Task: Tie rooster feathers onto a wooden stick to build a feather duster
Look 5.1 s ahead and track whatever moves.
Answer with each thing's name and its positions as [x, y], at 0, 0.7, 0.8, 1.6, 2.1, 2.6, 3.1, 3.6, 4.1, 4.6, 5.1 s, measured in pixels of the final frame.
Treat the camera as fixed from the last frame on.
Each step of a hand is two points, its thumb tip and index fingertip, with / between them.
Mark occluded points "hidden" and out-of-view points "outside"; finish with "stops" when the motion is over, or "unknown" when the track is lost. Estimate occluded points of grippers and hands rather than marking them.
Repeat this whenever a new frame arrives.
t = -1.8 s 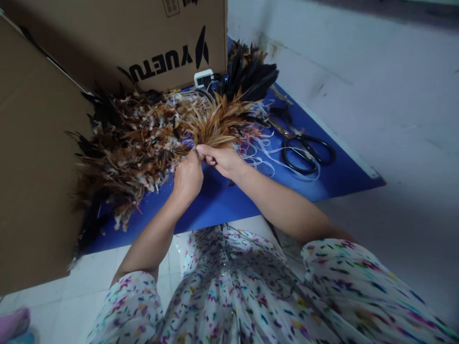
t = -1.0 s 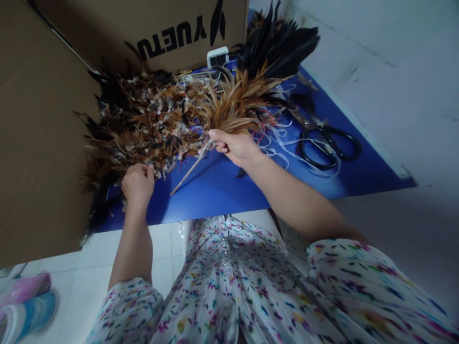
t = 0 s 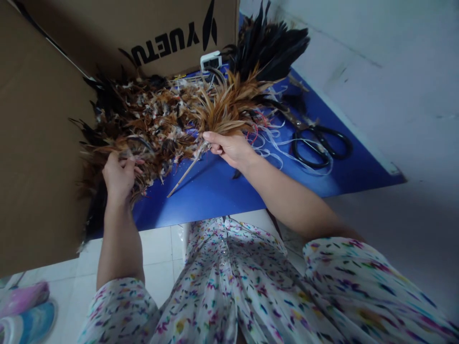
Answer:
feather duster on wooden stick: [228, 105] [228, 104] [228, 105] [220, 107] [220, 109] [223, 110] [220, 113] [219, 113] [219, 113] [216, 115] [209, 107]
small brown and black feather tuft: [129, 148] [125, 121] [145, 121] [189, 135] [183, 137] [181, 137] [181, 140] [179, 140] [184, 143] [186, 147] [181, 139]
left hand: [136, 158]/[130, 159] [145, 133]/[136, 134] [168, 135]/[158, 137] [200, 148]/[193, 149] [200, 151]/[193, 152] [200, 147]/[199, 150] [206, 152]/[202, 161] [204, 150]/[208, 157] [207, 153]/[210, 160] [211, 153]/[204, 160] [208, 148]/[201, 154]
right hand: [199, 135]/[212, 138] [198, 135]/[212, 137] [197, 136]/[212, 138] [198, 143]/[210, 144] [198, 148]/[208, 146] [198, 146]/[208, 149] [197, 147]/[201, 152] [199, 147]/[203, 147] [200, 148]/[207, 158] [201, 150]/[203, 153] [205, 141]/[203, 142]

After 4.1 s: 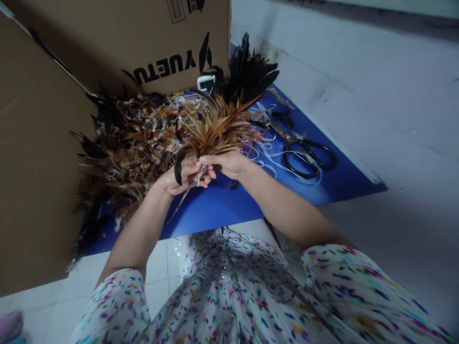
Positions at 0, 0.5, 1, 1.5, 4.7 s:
feather duster on wooden stick: [217, 129] [214, 130] [208, 123] [203, 123] [178, 126]
small brown and black feather tuft: [184, 156] [186, 159] [181, 152] [197, 157] hidden
left hand: [206, 165]/[208, 171] [210, 165]/[203, 172] [207, 160]/[200, 165] [188, 163]/[185, 162] [184, 157]/[176, 163]
right hand: [199, 160]/[206, 170] [200, 162]/[202, 165] [204, 153]/[202, 155] [192, 169]/[203, 169] [285, 82]/[284, 85]

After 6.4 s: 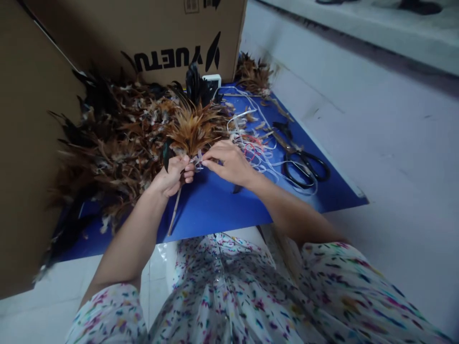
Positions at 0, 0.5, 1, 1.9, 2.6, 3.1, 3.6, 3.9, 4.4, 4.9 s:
feather duster on wooden stick: [191, 129] [193, 130] [189, 131] [197, 136] [204, 134] [214, 136] [234, 147] [247, 161] [263, 184] [239, 143]
white tying string: [200, 161] [198, 163] [199, 170] [199, 169] [200, 169] [206, 171] [212, 171] [220, 163] [224, 171] [240, 202]
left hand: [194, 155]/[188, 164] [196, 154]/[190, 167] [192, 151]/[187, 165] [193, 160]/[197, 166] [202, 159]/[195, 169] [196, 169]/[195, 171] [207, 179]/[211, 181] [205, 175]/[208, 176] [209, 182]/[213, 188] [200, 170]/[205, 175]
right hand: [203, 161]/[202, 163] [204, 167]/[202, 170] [204, 169]/[202, 172] [204, 169]/[203, 173] [206, 168]/[205, 171] [217, 168]/[219, 170] [212, 191]/[217, 195] [221, 150]/[227, 152] [226, 166]/[230, 166] [216, 175]/[218, 177]

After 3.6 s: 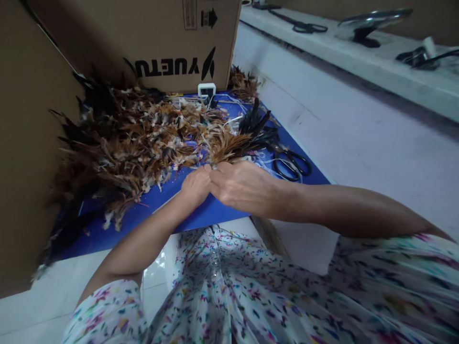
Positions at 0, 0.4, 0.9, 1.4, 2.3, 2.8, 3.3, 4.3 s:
feather duster on wooden stick: [231, 146] [243, 158] [259, 177] [236, 141] [231, 145] [232, 146] [243, 173] [237, 143]
white tying string: [212, 167] [220, 160] [223, 167] [239, 194] [214, 180] [218, 184] [219, 183] [208, 177]
left hand: [207, 176]/[210, 177] [206, 171]/[207, 173] [210, 177]/[213, 183] [201, 167]/[206, 171] [207, 172]/[209, 177] [209, 177]/[212, 182] [215, 181]/[215, 185] [204, 170]/[205, 175]
right hand: [215, 182]/[219, 187] [221, 147]/[226, 149] [225, 163]/[228, 162] [216, 171]/[217, 174] [220, 177]/[219, 182] [222, 176]/[221, 177] [218, 165]/[223, 168] [215, 173]/[221, 179]

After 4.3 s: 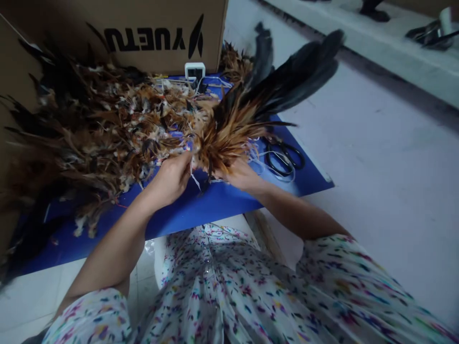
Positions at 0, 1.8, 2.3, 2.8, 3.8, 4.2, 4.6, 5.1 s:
feather duster on wooden stick: [226, 136] [241, 173] [218, 121] [213, 121] [205, 121] [207, 123] [209, 124] [210, 127]
white tying string: [195, 175] [201, 170] [183, 173] [188, 161] [196, 157] [197, 159] [199, 166] [197, 164]
left hand: [190, 167]/[191, 173] [192, 177]/[202, 167] [187, 159]/[182, 169] unknown
right hand: [202, 170]/[210, 175] [203, 152]/[208, 159] [197, 153]/[198, 160] [191, 152]/[190, 158] [193, 159]/[194, 158] [187, 163]/[196, 161] [187, 164]/[201, 162] [195, 163]/[206, 161]

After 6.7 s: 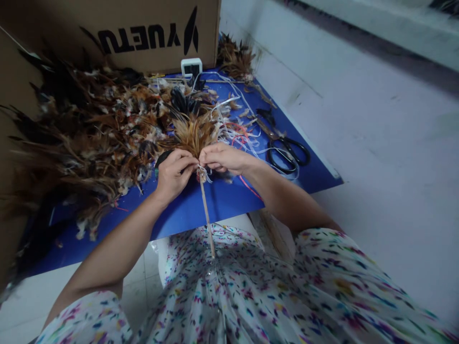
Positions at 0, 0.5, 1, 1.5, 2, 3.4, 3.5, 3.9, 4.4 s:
white tying string: [202, 170] [197, 169] [195, 165] [199, 172] [204, 167] [201, 173] stops
left hand: [196, 162]/[198, 164] [197, 159]/[195, 161] [205, 166]/[192, 164] [203, 167]/[199, 174] [203, 168]/[202, 171] [201, 167]/[196, 168] stops
right hand: [202, 162]/[203, 165] [202, 163]/[203, 166] [203, 167]/[205, 173] [200, 168]/[202, 173] [217, 162]/[213, 164] [209, 168]/[214, 166] [210, 172]/[213, 170] [207, 179]/[208, 181] [204, 170]/[204, 167]

